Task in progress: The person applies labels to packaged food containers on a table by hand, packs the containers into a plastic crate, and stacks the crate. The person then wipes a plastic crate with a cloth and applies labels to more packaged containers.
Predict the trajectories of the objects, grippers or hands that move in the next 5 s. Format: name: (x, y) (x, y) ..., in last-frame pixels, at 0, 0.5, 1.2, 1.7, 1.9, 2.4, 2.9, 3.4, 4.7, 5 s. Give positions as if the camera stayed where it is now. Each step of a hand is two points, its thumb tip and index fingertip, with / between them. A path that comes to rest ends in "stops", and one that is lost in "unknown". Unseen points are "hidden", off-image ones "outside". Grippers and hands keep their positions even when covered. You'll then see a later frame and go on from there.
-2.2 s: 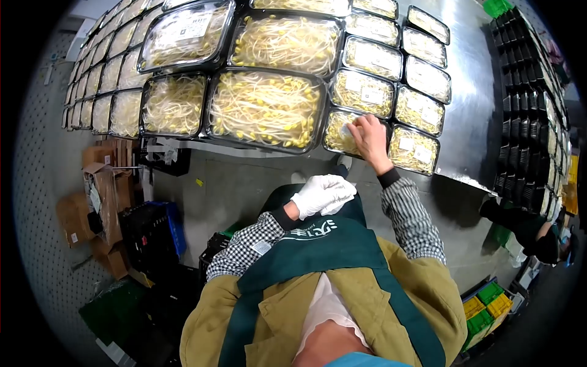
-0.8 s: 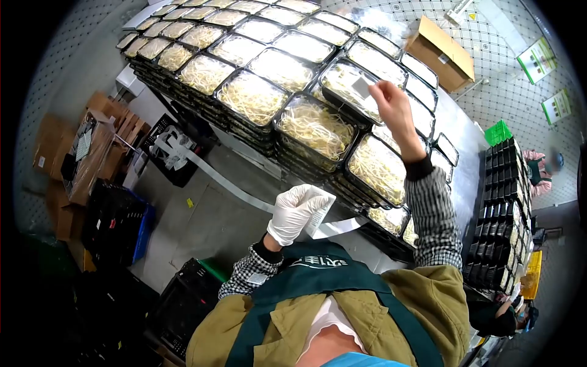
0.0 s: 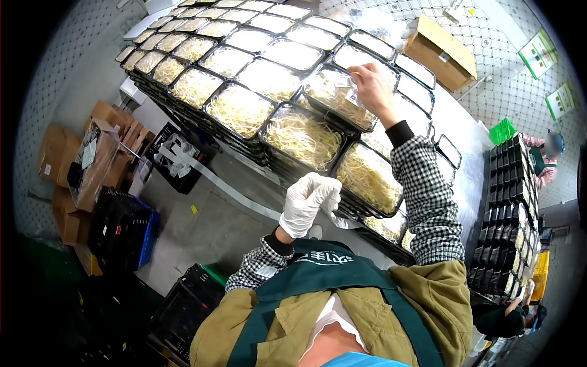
long white label strip: (334, 213) (326, 217) (334, 201) (341, 230) (349, 232) (351, 238) (344, 224) stops
left hand: (329, 186)/(334, 185) (323, 185)/(328, 183) (340, 176)/(342, 178) (341, 227)/(348, 211) (348, 233)/(357, 226) (347, 225)/(348, 229) (352, 221)/(347, 221) (280, 173)/(290, 177) (136, 227)/(134, 227) (121, 184)/(126, 177)
right hand: (354, 75)/(354, 72) (339, 77)/(346, 79) (369, 106)/(366, 109) (360, 55)/(369, 55) (390, 62)/(389, 57) (440, 236)/(439, 233) (436, 196)/(438, 191) (333, 118)/(324, 110) (131, 211)/(130, 212) (138, 178)/(136, 175)

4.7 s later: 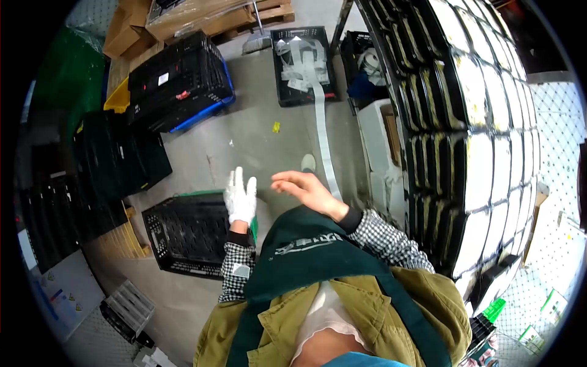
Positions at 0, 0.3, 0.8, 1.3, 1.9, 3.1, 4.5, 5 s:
strip of green-printed stickers: hidden hidden hidden hidden outside (346, 268) (369, 363) (404, 355)
left hand: (253, 179)/(243, 166) (293, 131)/(301, 119) (240, 64)/(246, 59) (196, 2)/(198, 4) outside (313, 223)/(322, 223) (387, 355)/(387, 353) (405, 353)/(400, 351)
right hand: (283, 188)/(274, 179) (302, 116)/(300, 107) (335, 130)/(338, 138) (328, 119)/(326, 125) (275, 53)/(274, 58) (342, 273)/(342, 267) outside (404, 358)/(409, 358)

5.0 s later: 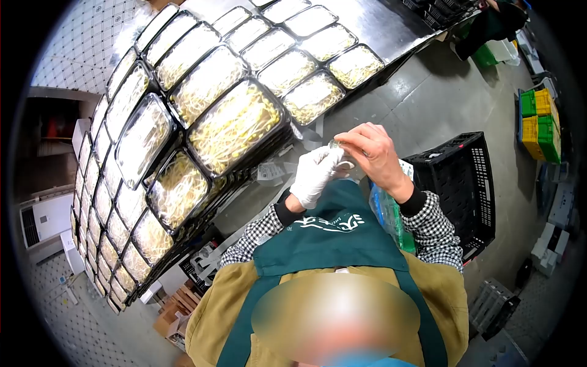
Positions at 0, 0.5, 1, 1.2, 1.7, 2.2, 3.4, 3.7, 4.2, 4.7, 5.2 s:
strip of green-printed stickers: (341, 152) (368, 116) (360, 104) (350, 93) (342, 81) (350, 79) (346, 76) (325, 59) (320, 52) (324, 45) (339, 39)
left hand: (337, 151)/(344, 151) (338, 123)/(341, 117) (331, 109)/(333, 106) (327, 102)/(327, 100) (319, 97)/(317, 92) (326, 92)/(326, 88) (322, 91)/(321, 86) (311, 83)/(304, 78) (304, 70)/(298, 67) (325, 37)/(276, 28) (326, 57)/(319, 50)
right hand: (347, 148)/(342, 139) (371, 70)/(375, 55) (352, 55)/(355, 40) (331, 45)/(336, 31) (337, 31)/(338, 21) (336, 43)/(333, 30) (328, 36)/(330, 29) (306, 25)/(311, 25) (325, 37)/(316, 41) (331, 40)/(318, 38) (351, 39)/(328, 31)

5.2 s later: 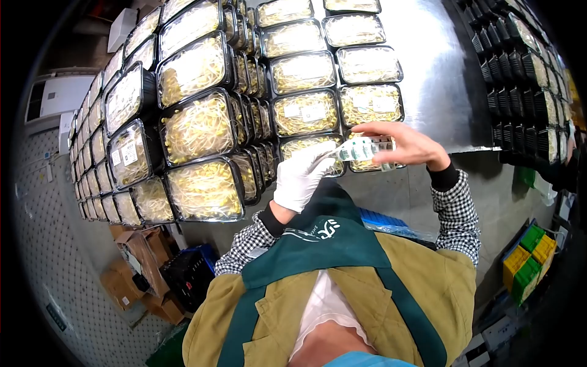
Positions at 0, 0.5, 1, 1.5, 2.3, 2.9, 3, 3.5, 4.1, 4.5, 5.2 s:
strip of green-printed stickers: (360, 149) (355, 149) (332, 164) (353, 138) (339, 129) (335, 120) (335, 121) (319, 145) (335, 159) (328, 168) (328, 177)
left hand: (331, 161)/(330, 146) (327, 166)/(330, 158) (330, 166)/(335, 164) (315, 163)/(320, 161) (305, 159)/(308, 159) (324, 146)/(311, 123) (321, 147)/(316, 133) (320, 153)/(321, 153) (314, 176)/(315, 169) (309, 185)/(310, 178) (308, 192)/(308, 187)
right hand: (370, 162)/(356, 127) (365, 151)/(356, 125) (346, 162)/(344, 156) (345, 30)/(353, 21) (350, 0)/outside (348, 105)/(351, 110) (348, 109)/(351, 113) (329, 142)/(316, 135) (282, 14)/(291, 1) (280, 9)/outside (294, 44)/(300, 39)

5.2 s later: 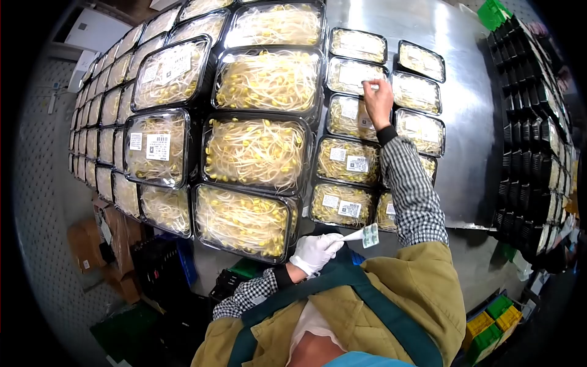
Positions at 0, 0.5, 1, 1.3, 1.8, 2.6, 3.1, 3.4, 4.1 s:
strip of green-printed stickers: (361, 235) (355, 229) (364, 235) (359, 254) (323, 263) (284, 274) (264, 290) (258, 303) (185, 287)
left hand: (339, 244)/(339, 238) (335, 241)/(332, 239) (352, 242)/(352, 232) (350, 250)/(351, 245) (315, 264)/(320, 259) (277, 273)/(281, 268) (256, 290)/(261, 283) (251, 303)/(254, 297) (181, 288)/(187, 281)
right hand: (363, 87)/(369, 85) (358, 115)/(364, 114) (375, 232)/(374, 231) (368, 251)/(370, 242) (341, 165)/(350, 156) (326, 216)/(333, 218) (275, 290)/(275, 284) (262, 304)/(268, 302) (149, 244)/(149, 233)

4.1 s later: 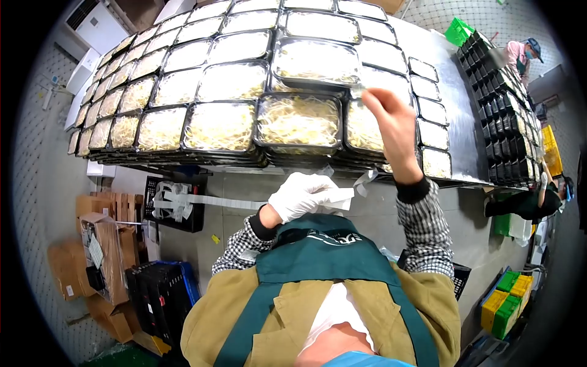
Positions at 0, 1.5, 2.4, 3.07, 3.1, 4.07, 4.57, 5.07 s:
black tray of bean sprouts: (316, 62) (316, 62) (447, 260) (427, 349) stops
black tray of bean sprouts: (321, 27) (321, 27) (490, 224) (438, 333) stops
black tray of bean sprouts: (437, 163) (437, 163) (437, 163) (437, 163) (437, 163) (437, 163) (437, 163) (452, 189)
black tray of bean sprouts: (433, 135) (433, 135) (433, 135) (433, 135) (433, 135) (433, 135) (433, 135) (433, 151)
black tray of bean sprouts: (393, 162) (393, 162) (393, 162) (393, 162) (393, 162) (393, 162) (393, 162) (401, 184)
black tray of bean sprouts: (395, 130) (395, 130) (395, 130) (395, 130) (395, 130) (395, 130) (395, 130) (399, 145)
strip of green-printed stickers: (338, 197) (273, 171) hidden (432, 301) (435, 302) hidden hidden hidden
left hand: (338, 195)/(336, 192) (264, 177)/(280, 161) (380, 256)/(386, 252) (450, 280)/(450, 264) (452, 282)/(453, 267) (346, 276)/(344, 270) (427, 245)/(434, 237) (432, 182)/(431, 163)
right hand: (360, 103)/(362, 94) (318, 27)/(322, 25) (494, 260)/(489, 256) (446, 323)/(446, 320) (447, 319)/(448, 314) (367, 291)/(364, 291) (407, 281)/(405, 279) (472, 172)/(471, 174)

